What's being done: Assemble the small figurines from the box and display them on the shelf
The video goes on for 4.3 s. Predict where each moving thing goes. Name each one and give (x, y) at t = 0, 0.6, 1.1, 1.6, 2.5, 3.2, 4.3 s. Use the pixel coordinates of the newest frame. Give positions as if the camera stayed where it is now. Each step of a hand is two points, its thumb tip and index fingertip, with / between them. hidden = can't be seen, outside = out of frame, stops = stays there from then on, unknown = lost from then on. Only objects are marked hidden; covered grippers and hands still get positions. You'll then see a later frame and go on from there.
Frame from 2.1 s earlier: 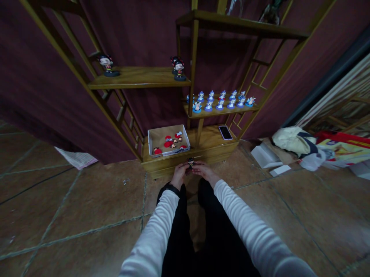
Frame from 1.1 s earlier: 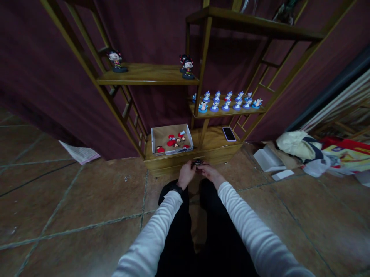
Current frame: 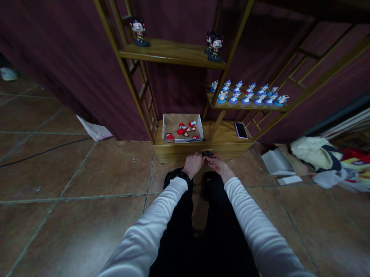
left hand: (205, 158)/(203, 160) (203, 157)/(202, 154) (204, 157)/(203, 156) (203, 157)/(202, 156) (203, 156)/(202, 155) (205, 157)/(204, 155) (209, 160)/(209, 153)

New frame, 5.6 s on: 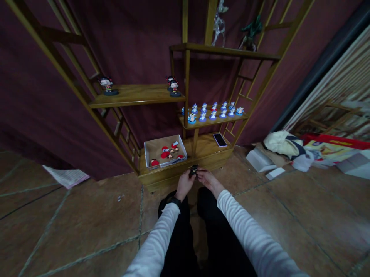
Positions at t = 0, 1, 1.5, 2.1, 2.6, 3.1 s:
left hand: (195, 176)/(195, 171) (189, 176)/(188, 171) (189, 175)/(187, 172) (190, 174)/(187, 173) (192, 174)/(190, 172) (194, 176)/(191, 172)

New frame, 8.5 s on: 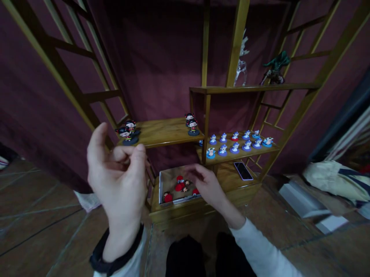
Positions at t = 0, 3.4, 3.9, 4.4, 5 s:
right hand: (188, 176)/(182, 173) (126, 137)/(130, 122) unknown

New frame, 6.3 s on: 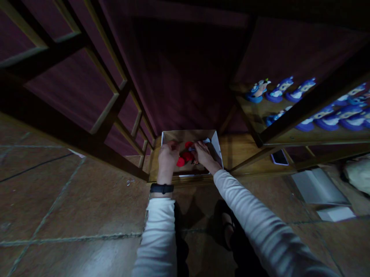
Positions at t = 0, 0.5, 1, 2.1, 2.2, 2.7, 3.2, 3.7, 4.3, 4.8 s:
blue-white figurine with red base: (190, 147) (215, 169) (225, 168) (220, 166) (221, 166) (221, 168) (218, 169) (219, 169) (221, 171) (222, 172)
dark-haired small figurine with red base: (173, 145) (176, 152) (179, 158) (179, 161) stops
left hand: (178, 146)/(177, 144) (187, 144)/(184, 142) (194, 143)/(190, 140) (219, 169)/(219, 166) (220, 169)/(218, 166) (217, 165)/(216, 168) (215, 166)/(212, 169) (216, 167)/(213, 166) (218, 169)/(217, 167) (221, 171)/(218, 169)
right hand: (194, 151)/(191, 148) (222, 174)/(219, 170) (231, 171)/(228, 166) (222, 167)/(220, 160) (223, 166)/(221, 160) (223, 168)/(221, 160) (221, 170)/(217, 161) (222, 171)/(220, 157) (228, 173)/(224, 165) (226, 174)/(222, 166)

